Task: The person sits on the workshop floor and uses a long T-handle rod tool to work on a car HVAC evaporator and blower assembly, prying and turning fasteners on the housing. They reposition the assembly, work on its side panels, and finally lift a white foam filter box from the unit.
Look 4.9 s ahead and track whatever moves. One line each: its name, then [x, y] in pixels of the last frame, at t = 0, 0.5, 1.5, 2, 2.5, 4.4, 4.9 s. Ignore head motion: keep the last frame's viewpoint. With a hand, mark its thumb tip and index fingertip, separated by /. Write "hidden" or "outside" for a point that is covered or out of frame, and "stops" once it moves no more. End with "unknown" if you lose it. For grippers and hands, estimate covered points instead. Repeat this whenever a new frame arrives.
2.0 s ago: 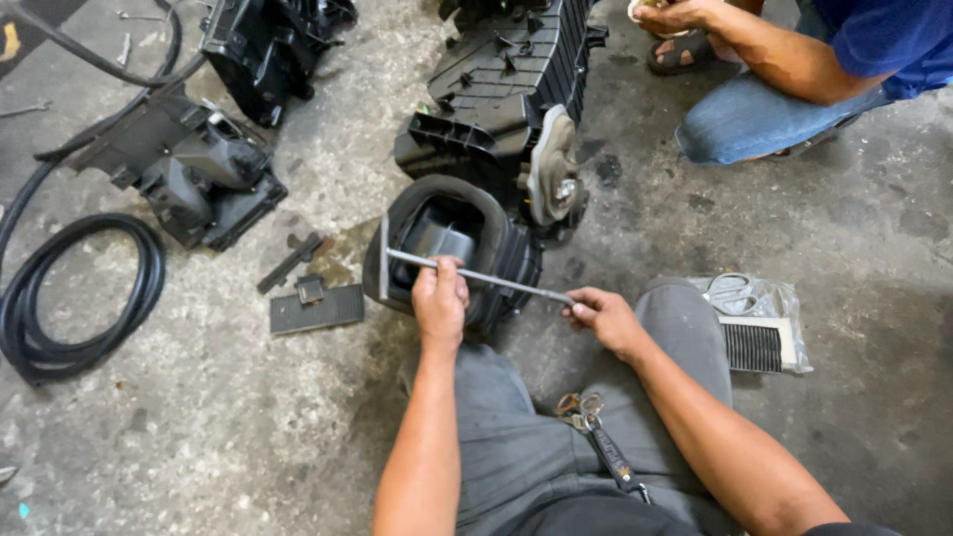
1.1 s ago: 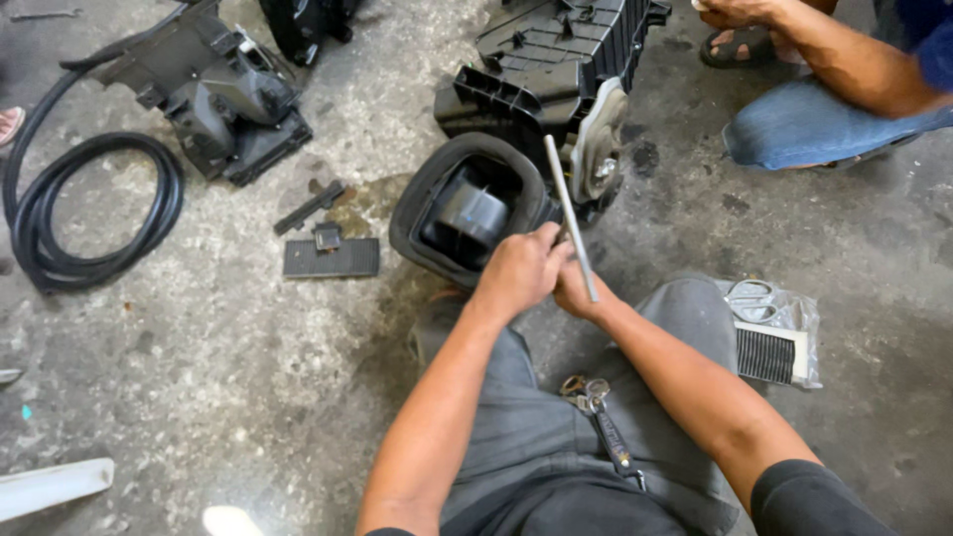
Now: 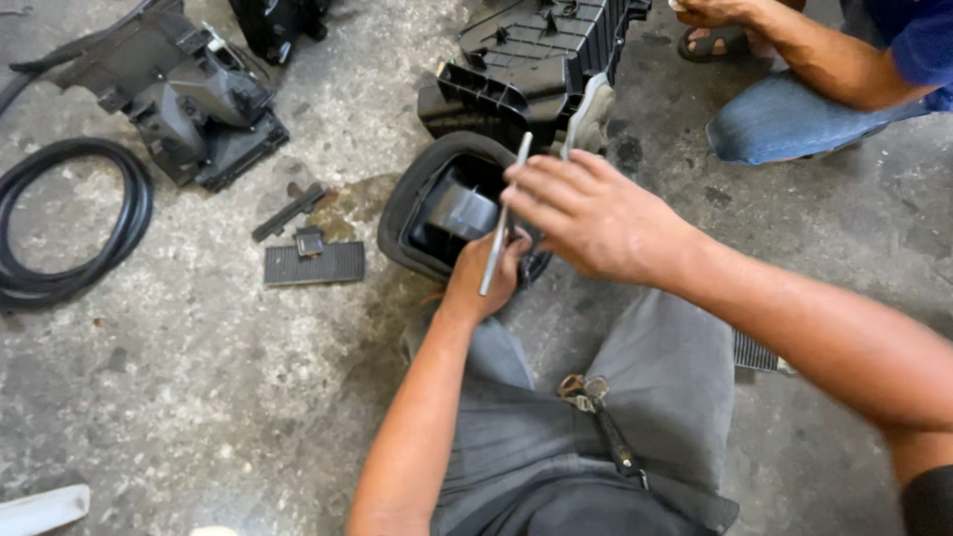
metal T-handle socket wrench: [506, 226] [477, 220] [525, 260] [516, 255] [765, 318] hidden hidden
small blower resistor with metal plate: [308, 241] [308, 241] [308, 241] [308, 241] [308, 241] [289, 234] [265, 220]
left hand: [524, 243]/[522, 235] [526, 254]/[522, 255] [546, 301]/[541, 295] [541, 273]/[535, 284] [616, 354]/[600, 346] [321, 251]/[305, 267] [301, 240]/[301, 247]
right hand: [552, 243]/[522, 191] [479, 215]/[482, 207] [509, 253]/[529, 226] [480, 265]/[494, 234] [899, 255]/[906, 276] unknown

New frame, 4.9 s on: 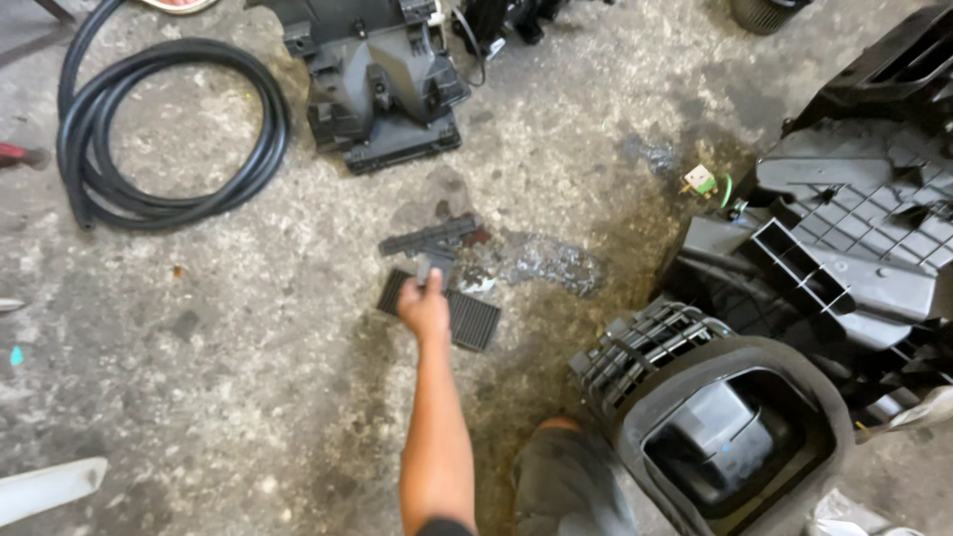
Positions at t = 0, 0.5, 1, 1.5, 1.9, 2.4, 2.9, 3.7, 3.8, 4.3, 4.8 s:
metal T-handle socket wrench: hidden hidden [765, 533] outside outside outside outside outside outside outside outside
black HVAC evaporator and blower assembly: [812, 283] [812, 283] [812, 283] [812, 283] [812, 283] [812, 283] [812, 283] [816, 285] [827, 297] [746, 247] [675, 229]
small blower resistor with metal plate: [433, 268] [349, 519] outside outside outside outside outside outside outside outside outside
left hand: [435, 273]/[429, 278] [358, 493]/[342, 500] [484, 456]/[475, 463] [518, 474]/[502, 473] outside outside outside [706, 517]/[688, 499] [732, 529]/[713, 510] [667, 397]/[628, 384] [553, 345]/[515, 345]

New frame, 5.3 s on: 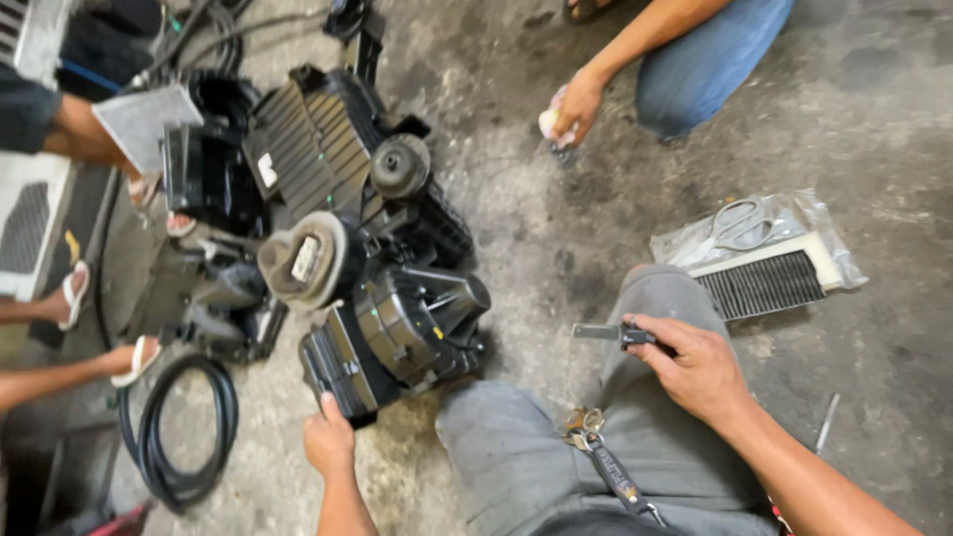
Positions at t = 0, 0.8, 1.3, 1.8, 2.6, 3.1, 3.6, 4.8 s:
metal T-handle socket wrench: [782, 417] [672, 263] [600, 246] [623, 274] [590, 290] [542, 293] stops
black HVAC evaporator and blower assembly: [365, 238] [361, 251] [342, 247] [351, 245] [371, 249] stops
small blower resistor with metal plate: [614, 333] [543, 257] [450, 235] [464, 242] [447, 302] [401, 310] [406, 325] [393, 315]
left hand: [329, 395]/[330, 420] [333, 408]/[334, 430] [415, 214]/[372, 200] [428, 187]/[394, 174] [443, 309]/[478, 322] [433, 308]/[444, 303] [428, 309]/[442, 309] [414, 293]/[415, 293]
right hand: [637, 347]/[632, 319] [579, 270]/[579, 242] [491, 236]/[493, 209] [493, 254]/[496, 229] [488, 299]/[478, 280] [483, 297]/[468, 283] [480, 294]/[472, 286] [476, 288]/[470, 279]

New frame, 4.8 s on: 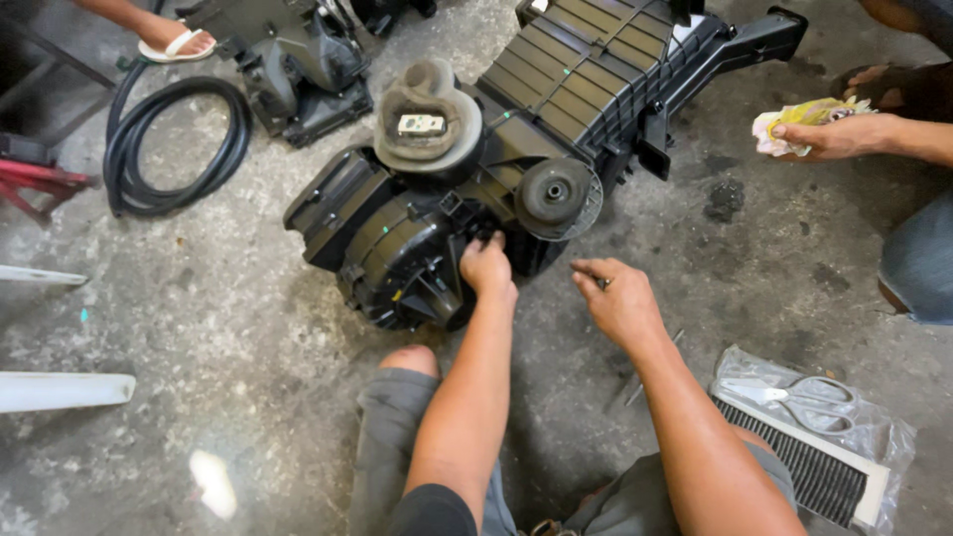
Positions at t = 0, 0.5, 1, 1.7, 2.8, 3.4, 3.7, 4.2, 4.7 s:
metal T-handle socket wrench: [631, 328] [621, 329] [621, 329] [625, 330] [626, 357] [566, 291] [571, 314] [582, 307] [587, 315]
left hand: [495, 226]/[495, 226] [491, 230]/[498, 238] [493, 229]/[502, 235] [488, 231]/[498, 235] [633, 347]/[629, 332] [468, 270]/[469, 249] [451, 261]/[458, 261] [473, 252]/[480, 265] [480, 248]/[486, 261]
right hand: [578, 277]/[576, 264] [568, 275]/[567, 261] [568, 276]/[567, 262] [574, 276]/[574, 264] [582, 298]/[585, 274] [574, 317]/[570, 315] [585, 327]/[580, 322] [590, 326]/[584, 322] [593, 333]/[587, 328]

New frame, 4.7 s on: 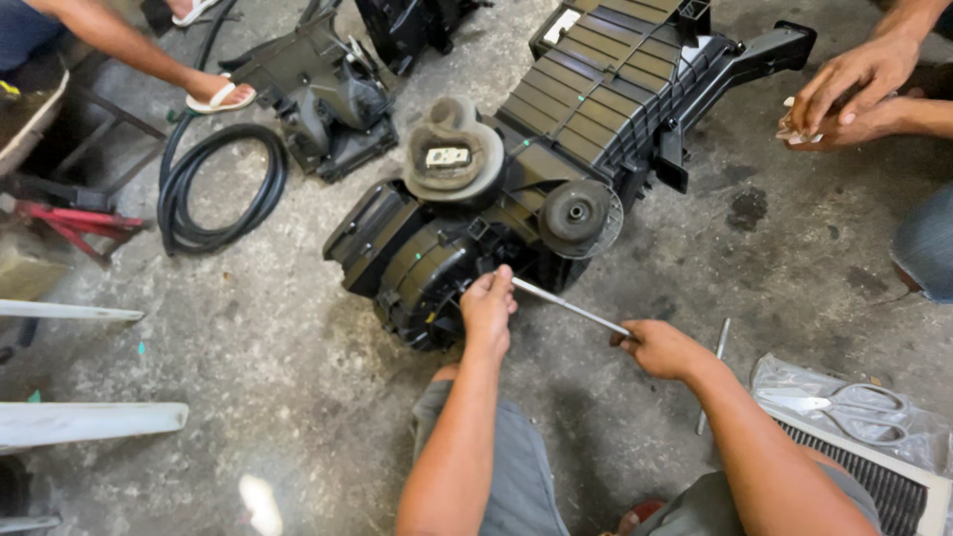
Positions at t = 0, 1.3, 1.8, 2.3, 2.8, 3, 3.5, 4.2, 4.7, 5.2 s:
metal T-handle socket wrench: [614, 328] [604, 325] [608, 330] [613, 327] [631, 321] [638, 319] [633, 314] [631, 312] [612, 314] [620, 321]
left hand: [505, 267]/[511, 280] [526, 254]/[530, 259] [525, 255]/[530, 260] [530, 257]/[533, 261] [546, 260]/[548, 264] [549, 260]/[552, 260] [551, 261]/[553, 257] stops
right hand: [622, 346]/[615, 341] [605, 333]/[613, 336] [604, 334]/[619, 327] [601, 333]/[617, 326] [621, 316]/[632, 317] [619, 314]/[637, 311] [611, 300]/[626, 306] [599, 290]/[617, 296] [589, 300]/[596, 299] [592, 304]/[598, 302]

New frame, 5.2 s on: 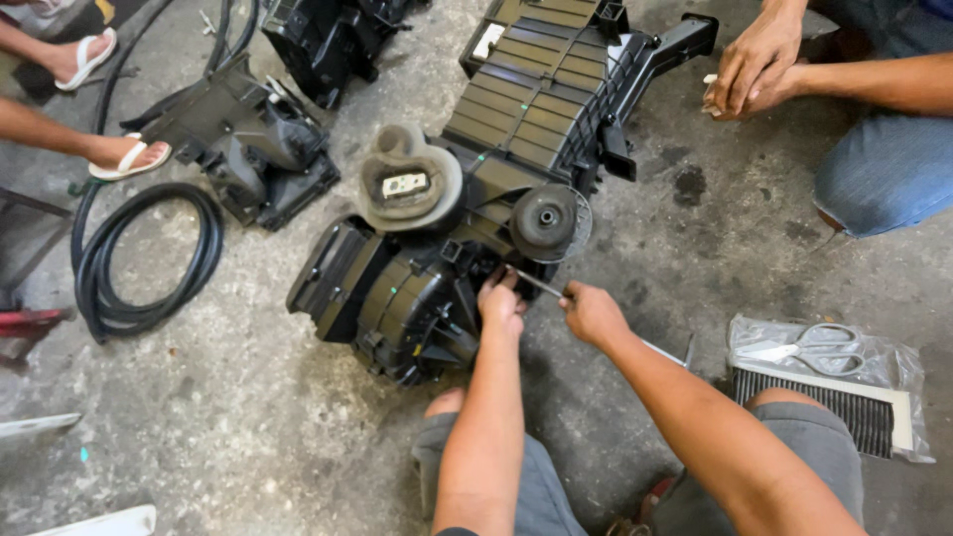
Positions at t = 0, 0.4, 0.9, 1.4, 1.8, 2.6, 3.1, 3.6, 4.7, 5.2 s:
metal T-handle socket wrench: [590, 310] [591, 307] [588, 308] [590, 311] [591, 310] [592, 309] [589, 315] [579, 315] [571, 308] [565, 317]
left hand: [514, 267]/[508, 259] [516, 268]/[508, 260] [513, 270]/[506, 262] [513, 269]/[506, 263] [513, 270]/[506, 262] [513, 267]/[509, 264] [510, 269]/[508, 263] [514, 275]/[511, 267] [514, 264]/[527, 264] [512, 270]/[522, 274]
right hand: [561, 299]/[566, 296] [562, 295]/[566, 294] [562, 299]/[565, 297] [558, 298]/[563, 295] [559, 299]/[568, 296] [561, 294]/[567, 291] [555, 302]/[565, 304] [555, 293]/[554, 309] [540, 283]/[544, 298] [540, 299]/[545, 302]

